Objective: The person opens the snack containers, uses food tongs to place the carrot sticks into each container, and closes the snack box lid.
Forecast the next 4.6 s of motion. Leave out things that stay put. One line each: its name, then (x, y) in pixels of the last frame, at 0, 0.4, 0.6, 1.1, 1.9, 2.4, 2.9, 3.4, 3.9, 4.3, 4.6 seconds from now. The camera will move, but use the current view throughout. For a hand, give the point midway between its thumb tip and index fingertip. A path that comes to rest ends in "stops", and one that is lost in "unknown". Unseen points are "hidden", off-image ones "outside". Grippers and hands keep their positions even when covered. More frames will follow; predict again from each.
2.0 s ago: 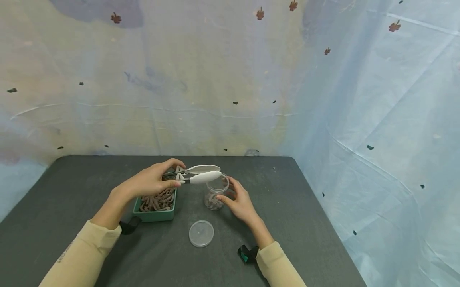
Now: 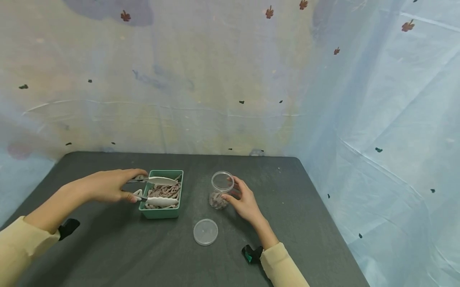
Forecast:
metal food tongs with white tips: (146, 190) (148, 190) (147, 188) (147, 188) (145, 188) (140, 189) (142, 184) (158, 175) (183, 171) (195, 175) (196, 177)
bunch of brownish carrot sticks: hidden hidden hidden (166, 189) (165, 188) (161, 188) (164, 181) (180, 171) (205, 167) (216, 174) (216, 176)
left hand: (142, 188) (143, 188) (141, 188) (140, 189) (139, 190) (132, 190) (133, 186) (149, 177) (173, 172) (188, 175) (189, 177)

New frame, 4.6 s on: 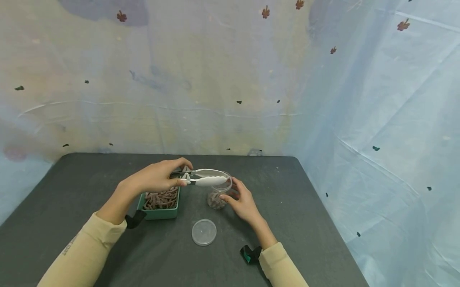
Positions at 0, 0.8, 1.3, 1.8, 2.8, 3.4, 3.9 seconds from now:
metal food tongs with white tips: (194, 177) (189, 176) (166, 179) (144, 189) (141, 191) (144, 194) (143, 196)
left hand: (187, 178) (181, 176) (157, 180) (136, 190) (136, 190) (138, 196) (138, 199)

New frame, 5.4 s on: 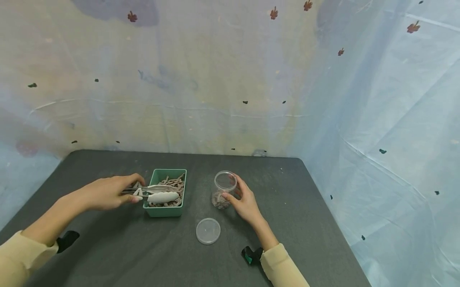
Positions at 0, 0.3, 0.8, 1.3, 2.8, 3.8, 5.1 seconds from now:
metal food tongs with white tips: (147, 194) (146, 193) (145, 189) (149, 180) (200, 173) (197, 174) (148, 178)
bunch of brownish carrot sticks: (166, 191) (166, 190) (166, 185) (170, 176) (218, 171) hidden hidden
left hand: (140, 194) (139, 194) (136, 190) (139, 183) (192, 173) (189, 173) (142, 178)

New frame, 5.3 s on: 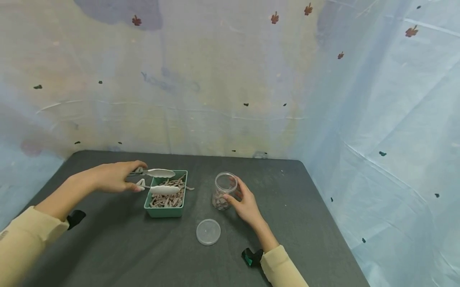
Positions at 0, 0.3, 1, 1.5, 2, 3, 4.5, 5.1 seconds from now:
metal food tongs with white tips: (149, 180) (151, 182) (155, 183) (154, 185) (153, 187) (151, 187) (147, 177) (154, 171)
bunch of brownish carrot sticks: hidden hidden hidden (171, 186) (171, 186) (170, 185) (169, 173) (177, 166)
left hand: (143, 179) (146, 178) (150, 181) (147, 187) (147, 188) (144, 189) (139, 181) (145, 174)

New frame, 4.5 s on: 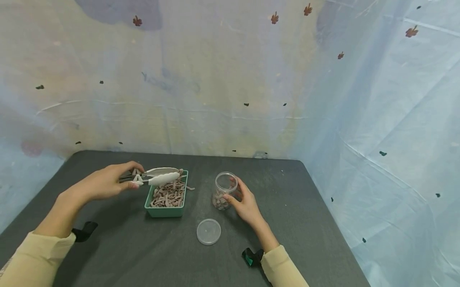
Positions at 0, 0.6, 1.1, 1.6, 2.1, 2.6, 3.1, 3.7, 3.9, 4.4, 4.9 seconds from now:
metal food tongs with white tips: (147, 177) (154, 171) (168, 167) (183, 165) (198, 168) (202, 175) (202, 177) (199, 177) (194, 175) (171, 175) (151, 181)
bunch of brownish carrot sticks: (170, 173) (177, 165) (191, 161) (207, 159) (222, 163) (224, 171) (224, 174) hidden hidden hidden hidden
left hand: (139, 180) (145, 173) (159, 169) (173, 166) (189, 170) (194, 176) (195, 179) (192, 179) (186, 176) (163, 176) (144, 181)

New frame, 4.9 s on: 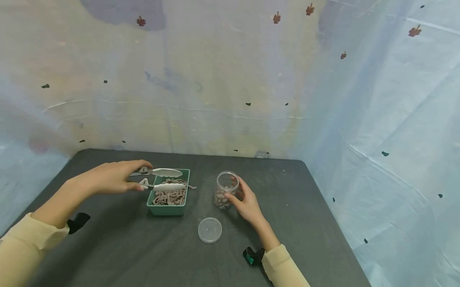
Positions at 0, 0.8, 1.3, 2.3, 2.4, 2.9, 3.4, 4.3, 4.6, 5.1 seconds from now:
metal food tongs with white tips: (153, 179) (145, 182) (146, 183) (148, 187) (148, 187) (148, 188) (146, 187) (144, 187) (144, 186) (145, 182)
bunch of brownish carrot sticks: hidden hidden hidden hidden hidden (165, 193) (164, 192) (165, 191) (166, 188) (170, 181)
left hand: (147, 179) (139, 177) (140, 178) (142, 184) (142, 184) (142, 186) (141, 185) (136, 187) (135, 187) (135, 183)

